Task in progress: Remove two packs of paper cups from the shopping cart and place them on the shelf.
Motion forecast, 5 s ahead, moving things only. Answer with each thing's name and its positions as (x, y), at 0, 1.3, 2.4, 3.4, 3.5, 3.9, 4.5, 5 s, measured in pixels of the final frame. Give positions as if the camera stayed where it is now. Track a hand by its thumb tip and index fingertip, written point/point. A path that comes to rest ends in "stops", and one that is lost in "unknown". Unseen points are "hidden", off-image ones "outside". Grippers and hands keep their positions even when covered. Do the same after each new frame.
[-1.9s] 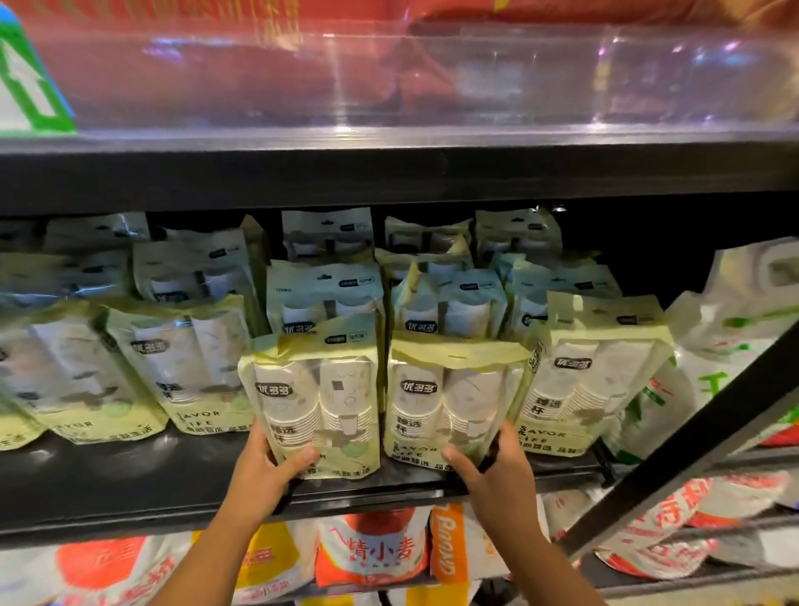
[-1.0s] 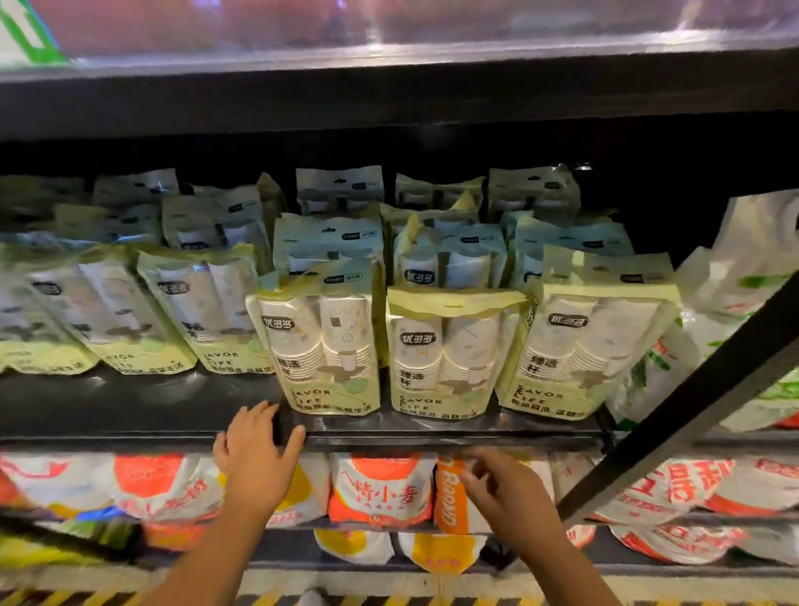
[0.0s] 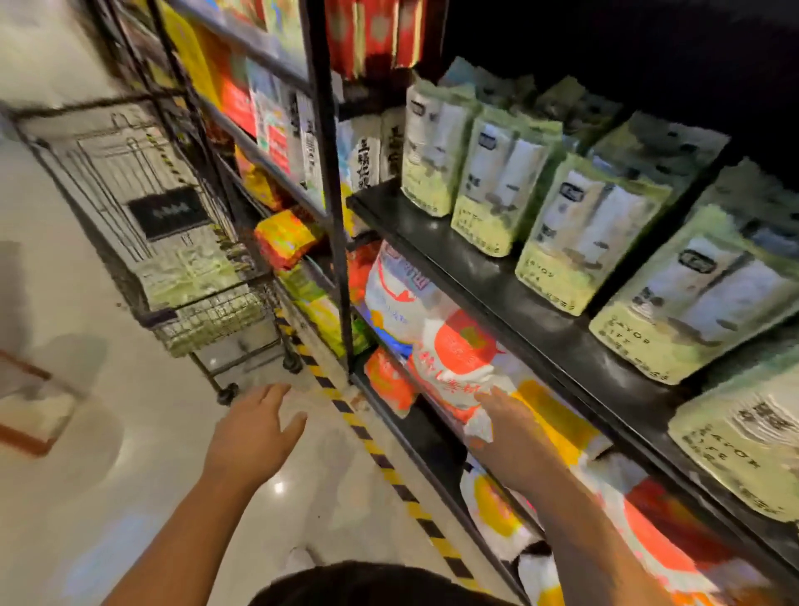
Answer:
light green pack of paper cups: (160, 271) (160, 271) (160, 271) (163, 276) (164, 276) (167, 266) (137, 222) (70, 199)
light green pack of paper cups: (204, 259) (204, 259) (204, 259) (205, 261) (205, 261) (205, 253) (182, 215) (124, 179)
left hand: (309, 411)/(291, 386) (93, 256)/(67, 248) (131, 234)/(127, 231) (180, 277)/(140, 283) (180, 277)/(138, 284) (183, 265)/(155, 278) (151, 228)/(123, 229) (78, 206)/(56, 208)
right hand: (469, 440)/(481, 393) (198, 214)/(200, 202) (160, 211)/(169, 207) (203, 269)/(232, 257) (202, 269)/(231, 261) (202, 261)/(227, 255) (178, 224)/(207, 219) (118, 199)/(149, 186)

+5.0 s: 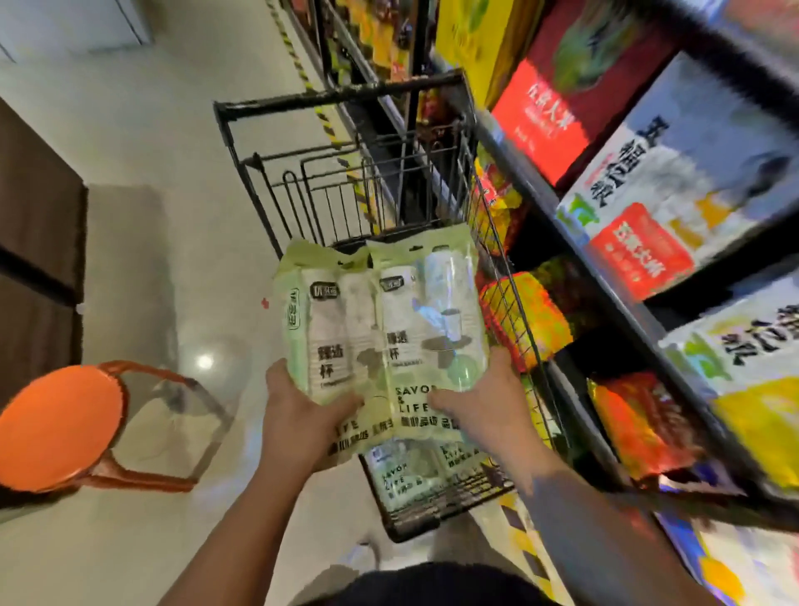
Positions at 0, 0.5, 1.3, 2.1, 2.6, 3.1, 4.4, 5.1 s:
light green pack of paper cups: (332, 350) (436, 416) hidden hidden outside outside hidden hidden
light green pack of paper cups: (428, 331) (586, 444) hidden hidden hidden outside outside outside
left hand: (362, 396)/(314, 369) (442, 505)/(392, 425) unknown
right hand: (431, 395)/(473, 360) (556, 566)/(635, 520) unknown

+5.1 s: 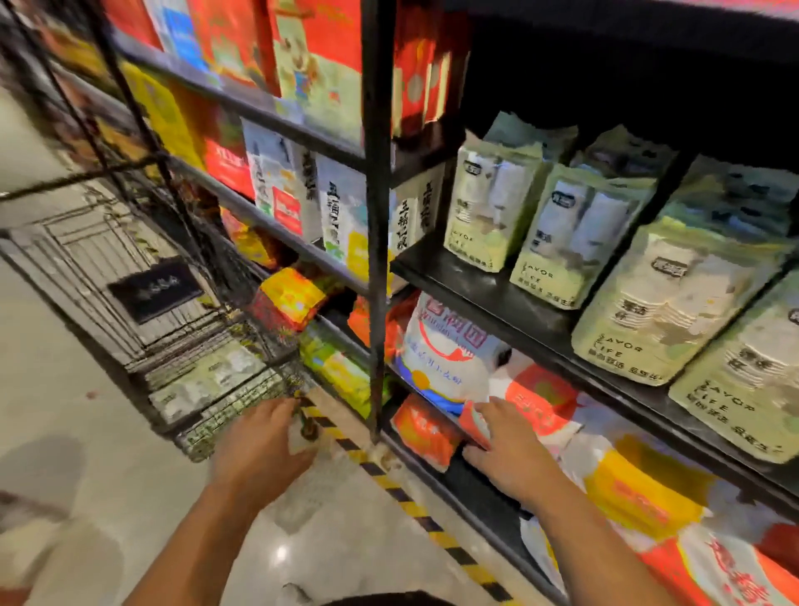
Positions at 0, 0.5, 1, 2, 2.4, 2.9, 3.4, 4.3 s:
light green pack of paper cups: (185, 397) (185, 397) (185, 397) (185, 397) (191, 394) (197, 395) (202, 383) (76, 297)
light green pack of paper cups: (233, 371) (233, 371) (233, 371) (233, 371) (241, 371) (247, 369) (244, 356) (155, 261)
left hand: (322, 438)/(298, 390) (112, 431)/(88, 404) (113, 403)/(92, 389) (195, 377)/(169, 391) (208, 381)/(166, 401) (216, 383)/(170, 407) (218, 371)/(191, 398) (75, 291)/(61, 311)
right hand: (464, 449)/(477, 406) (260, 395)/(269, 353) (215, 358)/(221, 335) (242, 357)/(245, 350) (252, 375)/(261, 363) (244, 374)/(269, 362) (241, 365)/(266, 348) (152, 277)/(174, 259)

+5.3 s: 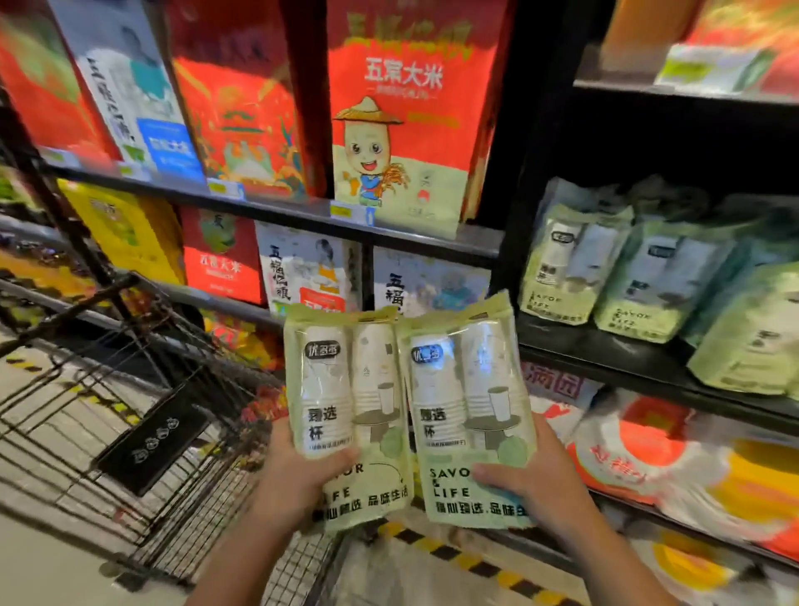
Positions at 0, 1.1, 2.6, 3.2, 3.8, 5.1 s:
light green pack of paper cups: (347, 416) (614, 361) (560, 287) stops
light green pack of paper cups: (469, 410) (735, 377) (659, 300) (657, 303) (659, 298) (649, 306)
left hand: (370, 466)/(323, 427) (650, 409)/(583, 370) (558, 307)/(532, 286) (560, 310)/(521, 292) (572, 378)/(568, 362) (670, 392)/(633, 392)
right hand: (472, 483)/(491, 421) (720, 429)/(762, 395) (647, 333)/(669, 313) (654, 342)/(670, 331) (634, 335)/(667, 324) (735, 369)/outside

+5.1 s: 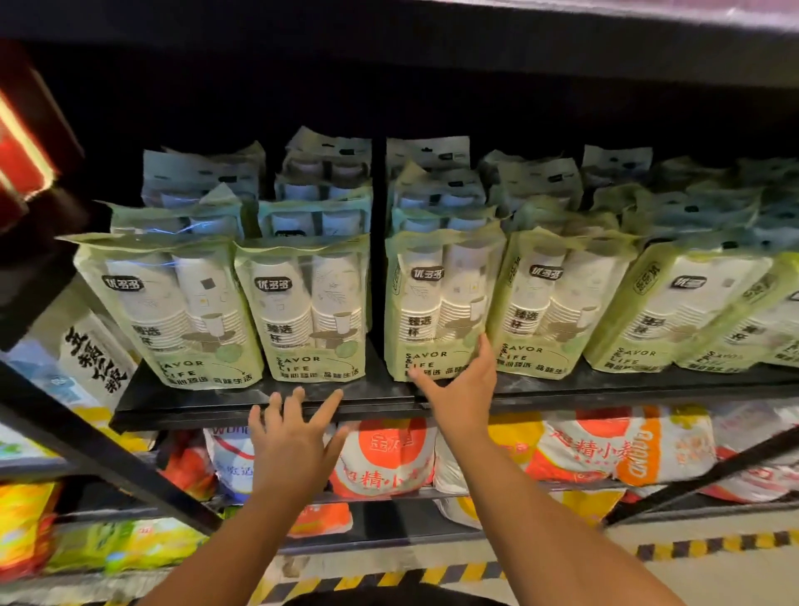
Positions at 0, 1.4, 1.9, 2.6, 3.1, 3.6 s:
light green pack of paper cups: (439, 304) (423, 307) stops
left hand: (345, 421)/(330, 419) (451, 433)/(423, 415) (511, 438)/(485, 409) (623, 413)/(571, 407) (640, 412)/(596, 399) (652, 413)/(607, 398)
right hand: (411, 367)/(482, 333) (549, 361)/(574, 334) (643, 365)/(668, 362) (753, 360)/(790, 350) (793, 357)/outside outside

